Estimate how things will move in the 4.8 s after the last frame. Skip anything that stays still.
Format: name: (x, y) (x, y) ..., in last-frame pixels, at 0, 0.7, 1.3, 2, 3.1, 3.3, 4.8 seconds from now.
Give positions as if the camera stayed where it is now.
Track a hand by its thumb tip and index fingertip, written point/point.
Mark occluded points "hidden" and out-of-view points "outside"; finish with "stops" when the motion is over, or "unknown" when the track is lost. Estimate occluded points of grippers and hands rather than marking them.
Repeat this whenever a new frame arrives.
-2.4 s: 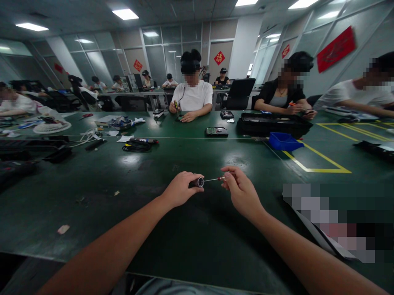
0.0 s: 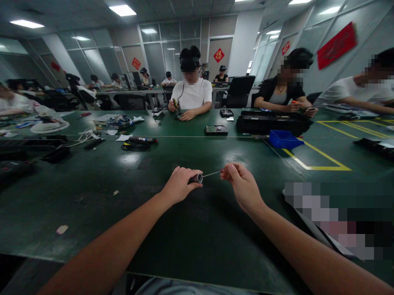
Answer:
right hand: (228, 164)/(225, 168) (223, 173)/(220, 173) (226, 168)/(220, 174) (229, 164)/(224, 168) (222, 172)/(216, 176) (223, 172)/(220, 169) (223, 171)/(218, 176)

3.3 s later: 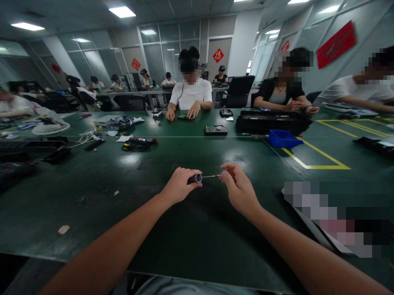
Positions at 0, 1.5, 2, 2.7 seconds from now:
small red-handled screwdriver: (218, 176) (218, 177) (218, 173) (224, 168)
right hand: (222, 171)/(219, 168) (223, 171)/(217, 176) (223, 168)/(220, 168) (233, 161)/(229, 165)

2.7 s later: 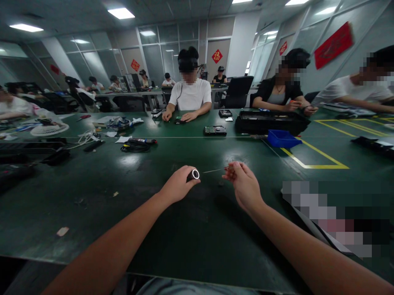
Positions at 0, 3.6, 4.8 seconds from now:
small red-handled screwdriver: (224, 169) (229, 162) (223, 181)
right hand: (233, 161)/(229, 165) (237, 163)/(233, 160) (228, 169)/(224, 174)

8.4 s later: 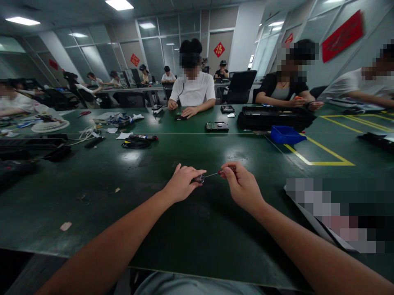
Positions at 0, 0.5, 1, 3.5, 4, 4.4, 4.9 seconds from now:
dark cylindrical tool with metal tip: (197, 179) (187, 162) (204, 181) hidden hidden hidden (152, 154)
small round metal end cap: (203, 179) (211, 186) hidden hidden hidden hidden hidden
left hand: (200, 183)/(206, 172) (193, 165)/(193, 154) (210, 186)/(213, 182) unknown

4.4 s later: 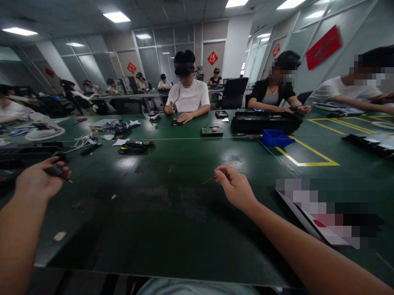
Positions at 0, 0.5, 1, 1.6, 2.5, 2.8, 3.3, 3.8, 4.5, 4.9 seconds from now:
dark cylindrical tool with metal tip: hidden (148, 159) (195, 188) (190, 179) stops

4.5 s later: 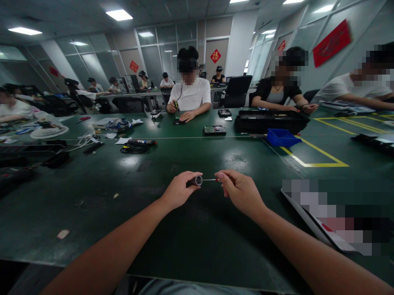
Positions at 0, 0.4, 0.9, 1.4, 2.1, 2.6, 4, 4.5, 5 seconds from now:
small round metal end cap: (198, 180) (199, 180) (198, 181) (199, 180) (199, 180) (199, 180) (201, 184) (201, 187) (204, 193)
right hand: (218, 174)/(215, 179) (218, 174)/(214, 180) (220, 176)/(215, 174) (223, 173)/(217, 175) (224, 173)/(220, 170) (226, 168)/(221, 169) (225, 169)/(221, 172) stops

